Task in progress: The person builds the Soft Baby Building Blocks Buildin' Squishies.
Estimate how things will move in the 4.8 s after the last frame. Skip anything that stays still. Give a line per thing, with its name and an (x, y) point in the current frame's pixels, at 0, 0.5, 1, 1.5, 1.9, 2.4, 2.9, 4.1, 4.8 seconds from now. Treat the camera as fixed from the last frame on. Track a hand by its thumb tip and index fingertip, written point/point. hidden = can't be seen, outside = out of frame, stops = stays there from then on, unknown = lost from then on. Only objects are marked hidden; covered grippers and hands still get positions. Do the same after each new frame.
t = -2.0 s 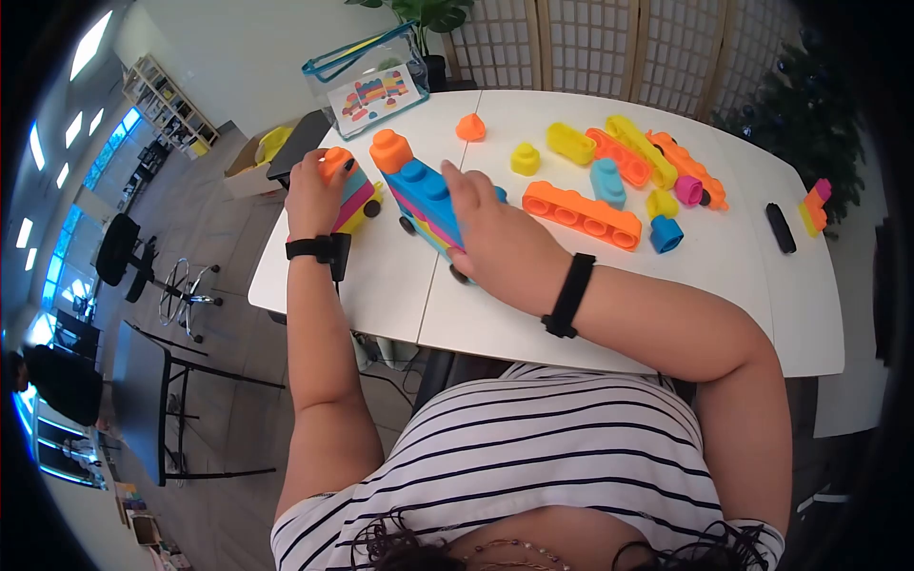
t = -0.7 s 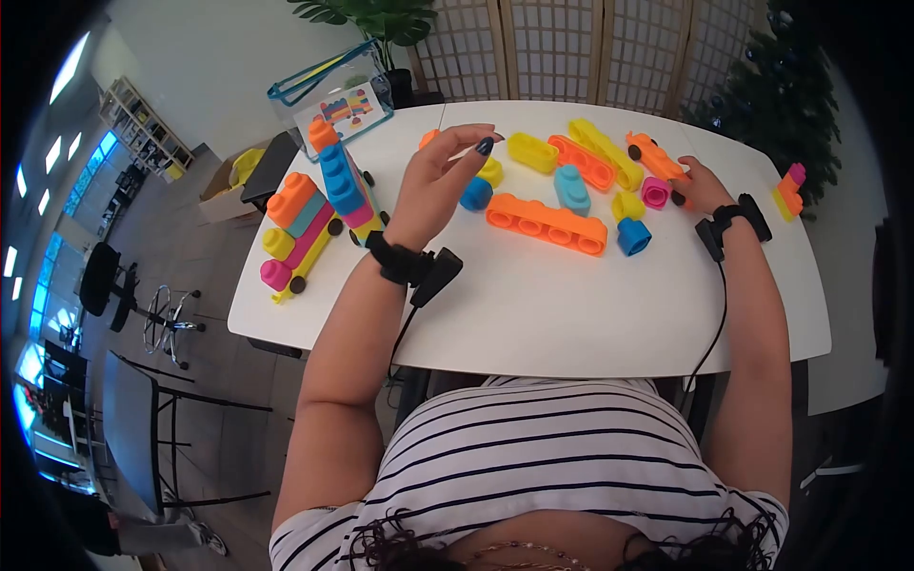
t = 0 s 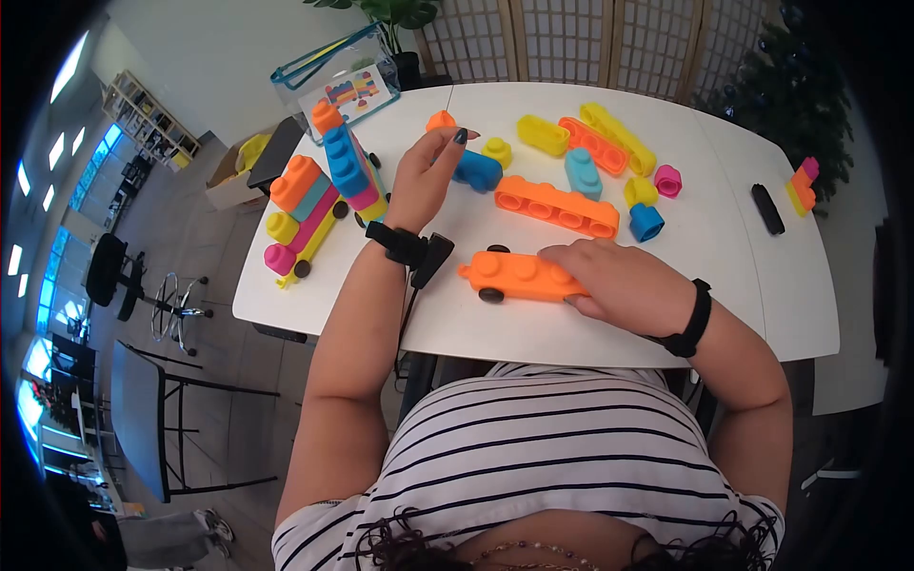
orange wheeled base: (531, 277) (547, 270) (547, 270) (547, 270) (547, 270) (550, 284) (551, 286) (565, 282) (559, 291)
long orange four-stud block: (557, 208) (550, 205) (556, 202) (567, 199) (576, 212) stops
blue three-stud block: (471, 170) (471, 170) (471, 170) (473, 167) (486, 161) (535, 277) (542, 271) (556, 267) (550, 270)
yellow single-stud block: (641, 193) (641, 193) (641, 193) (641, 193) (641, 193) (641, 193) (641, 193) (644, 185) (612, 264)
left hand: (461, 137)/(472, 135) (467, 142)/(474, 141) (493, 180)/(492, 176) (456, 179)/(469, 148) (473, 168)/(463, 135) (511, 267)/(530, 228) (529, 278)/(545, 232) (522, 284)/(552, 232) (524, 288)/(558, 237)
right hand: (578, 301)/(553, 258) (587, 242)/(570, 210) (597, 219)/(591, 191) (614, 221)/(607, 203) (615, 251)/(614, 224) (594, 300)/(588, 260) (592, 299)/(581, 241) (636, 195)/(637, 168) (623, 269)/(598, 237)

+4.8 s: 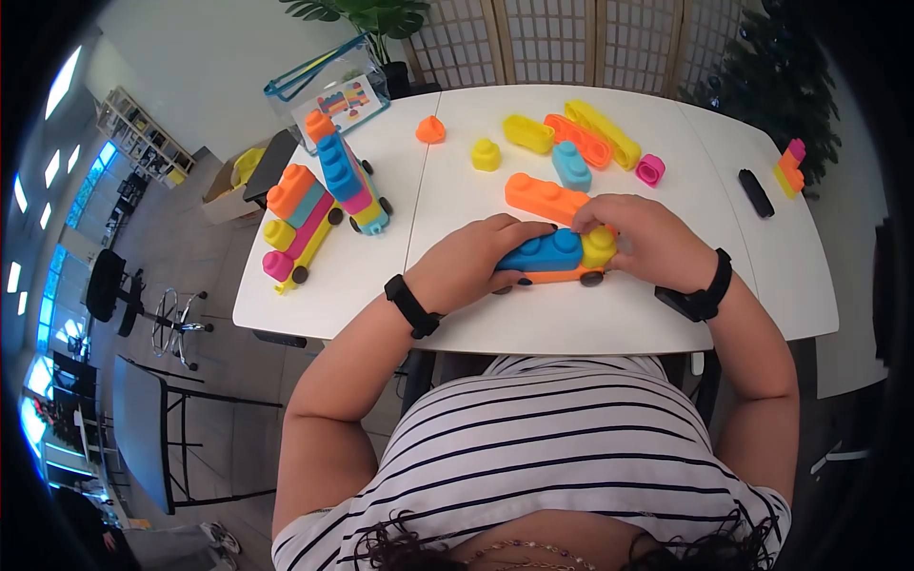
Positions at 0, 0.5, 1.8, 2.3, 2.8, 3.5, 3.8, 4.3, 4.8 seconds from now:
blue three-stud block: (537, 253) (523, 242) (523, 242) (523, 242) (523, 242) (523, 242) (523, 242) (504, 246) (501, 246)
yellow single-stud block: (598, 247) (576, 232) stops
left hand: (516, 278)/(545, 227) (480, 155)/(483, 130) (429, 132)/(432, 120) (432, 131)/(434, 121) (475, 157)/(482, 142) (499, 195)/(512, 170) (481, 184)/(493, 159) (466, 263)/(484, 224) (463, 258)/(476, 223)
right hand: (611, 254)/(584, 224) (610, 221)/(600, 181) (667, 153)/(662, 132) (668, 154)/(663, 137) (592, 212)/(587, 185) (599, 159)/(605, 146) (599, 165)/(604, 146) (606, 161)/(605, 134) (606, 173)/(606, 144)

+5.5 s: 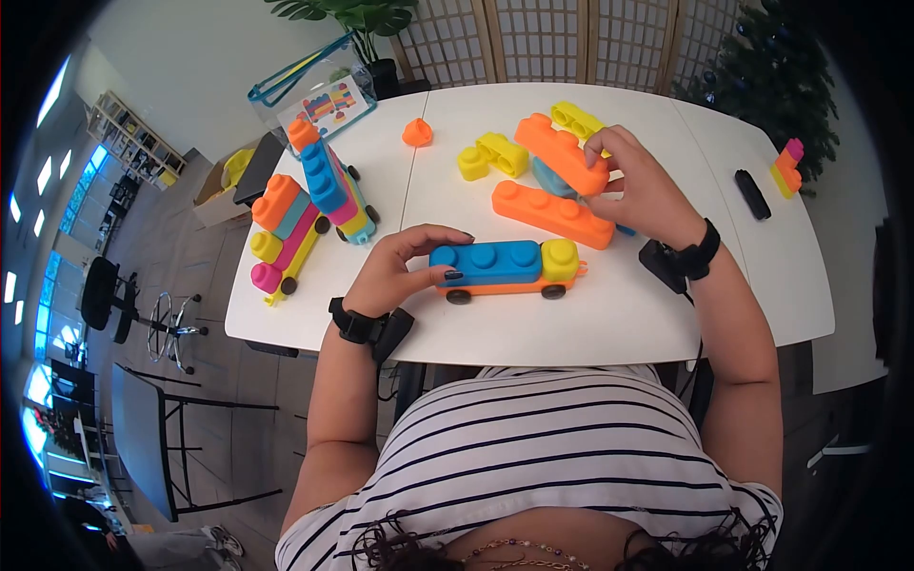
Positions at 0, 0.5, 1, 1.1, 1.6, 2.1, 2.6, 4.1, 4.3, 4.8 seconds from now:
orange three-stud block: (561, 154) (477, 249) (475, 248) (475, 247) (486, 249) (477, 253) (478, 253) (470, 262) (494, 248) (504, 239)
yellow two-stud block: (503, 154) (503, 154) (503, 154) (503, 154) (503, 154) (503, 154) (503, 154) (439, 237) (440, 235) (448, 227)
left hand: (452, 272)/(463, 235) (460, 281)/(440, 187) (453, 284)/(450, 203) (453, 281)/(452, 203) (454, 280)/(457, 211) (444, 259)/(455, 216) (448, 263)/(461, 231) (446, 264)/(438, 197) (446, 265)/(444, 200) (453, 242)/(460, 201)
right hand: (593, 196)/(594, 163) (549, 280)/(504, 253) (545, 263)/(502, 251) (546, 261)/(504, 250) (559, 268)/(518, 251) (545, 275)/(508, 263) (521, 155)/(510, 141) (472, 249)/(445, 218) (477, 244)/(446, 222) (477, 175)/(460, 156)

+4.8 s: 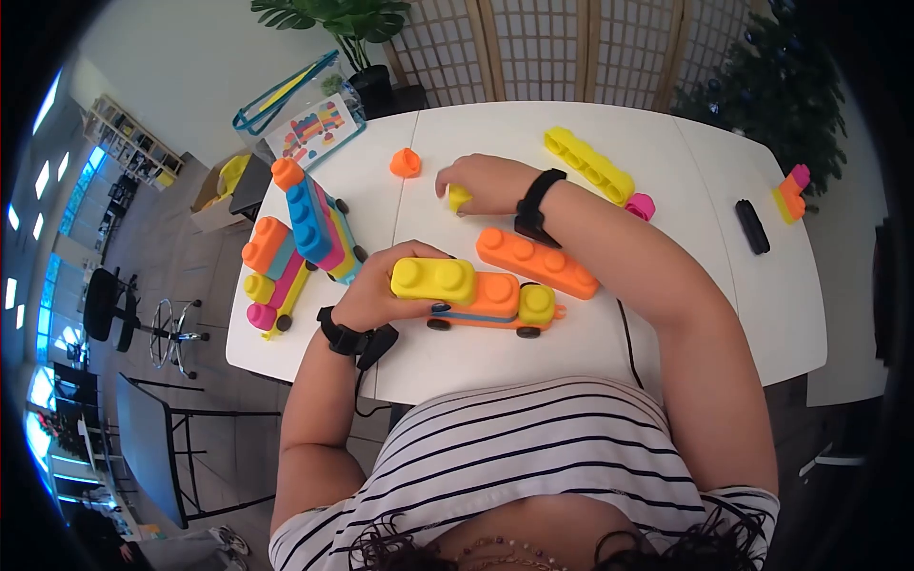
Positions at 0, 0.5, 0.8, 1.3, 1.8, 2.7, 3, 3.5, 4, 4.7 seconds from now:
orange three-stud block: (488, 294) (461, 288) stops
yellow two-stud block: (433, 280) (428, 259) stops
yellow single-stud block: (458, 197) (489, 266) stops
blue single-stud block: (619, 261) (619, 261) (619, 261) (619, 261) (619, 261) (619, 261) (619, 261) (612, 256) (522, 274) (527, 278)
left hand: (436, 301)/(444, 257) (435, 282)/(439, 242) (434, 284)/(437, 242) (432, 282)/(434, 242) stops
right hand: (465, 216)/(448, 193) (494, 292)/(488, 251) (489, 290)/(479, 247) (490, 289)/(480, 249) (489, 288)/(478, 247) (487, 289)/(475, 246) (571, 212)/(544, 157) (615, 277)/(601, 244) (527, 294)/(517, 256) (592, 187)/(567, 162)

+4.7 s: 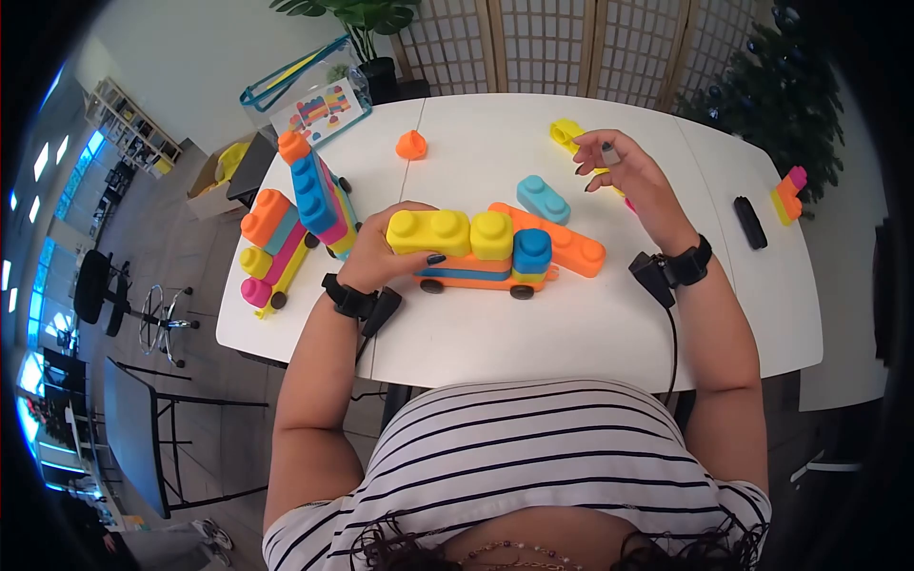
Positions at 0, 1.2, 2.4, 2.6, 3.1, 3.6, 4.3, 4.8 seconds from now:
blue single-stud block: (533, 250) (533, 250) (533, 250) (533, 250) (533, 250) (533, 249) (589, 216) hidden
right hand: (601, 164)/(576, 141) (679, 102)/(639, 101) unknown

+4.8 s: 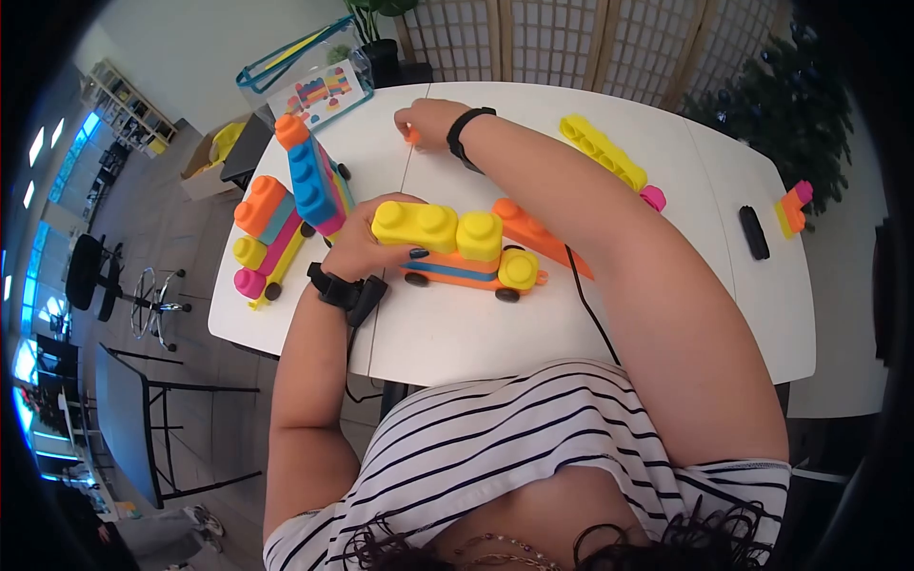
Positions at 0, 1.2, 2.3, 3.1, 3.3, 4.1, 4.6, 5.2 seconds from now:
yellow two-stud block: (416, 226) (414, 214) (416, 216) (420, 223) (420, 221) (423, 237) (423, 237) (432, 238)
blue single-stud block: hidden hidden (525, 239) (541, 252) stops
orange single-stud block: (413, 136) (534, 270) stops
long yellow four-stud block: (604, 151) (604, 151) (604, 151) (604, 151) (605, 156) (460, 196) (463, 213) (465, 209)
teal two-stud block: (558, 205) (558, 205) (558, 205) (558, 205) (558, 205) hidden hidden (552, 159)
left hand: (417, 247)/(424, 206) (417, 238)/(418, 193) (420, 242)/(423, 198) (423, 246)/(427, 200) (421, 247)/(428, 201) (427, 243)/(427, 194) (424, 241)/(421, 186) (408, 225)/(407, 179)
right hand: (416, 146)/(405, 130) (550, 233)/(533, 186) (535, 240)/(510, 191) (577, 146)/(574, 109) (606, 160)/(620, 143) (497, 230)/(485, 173) (510, 236)/(466, 159) (563, 183)/(556, 150)

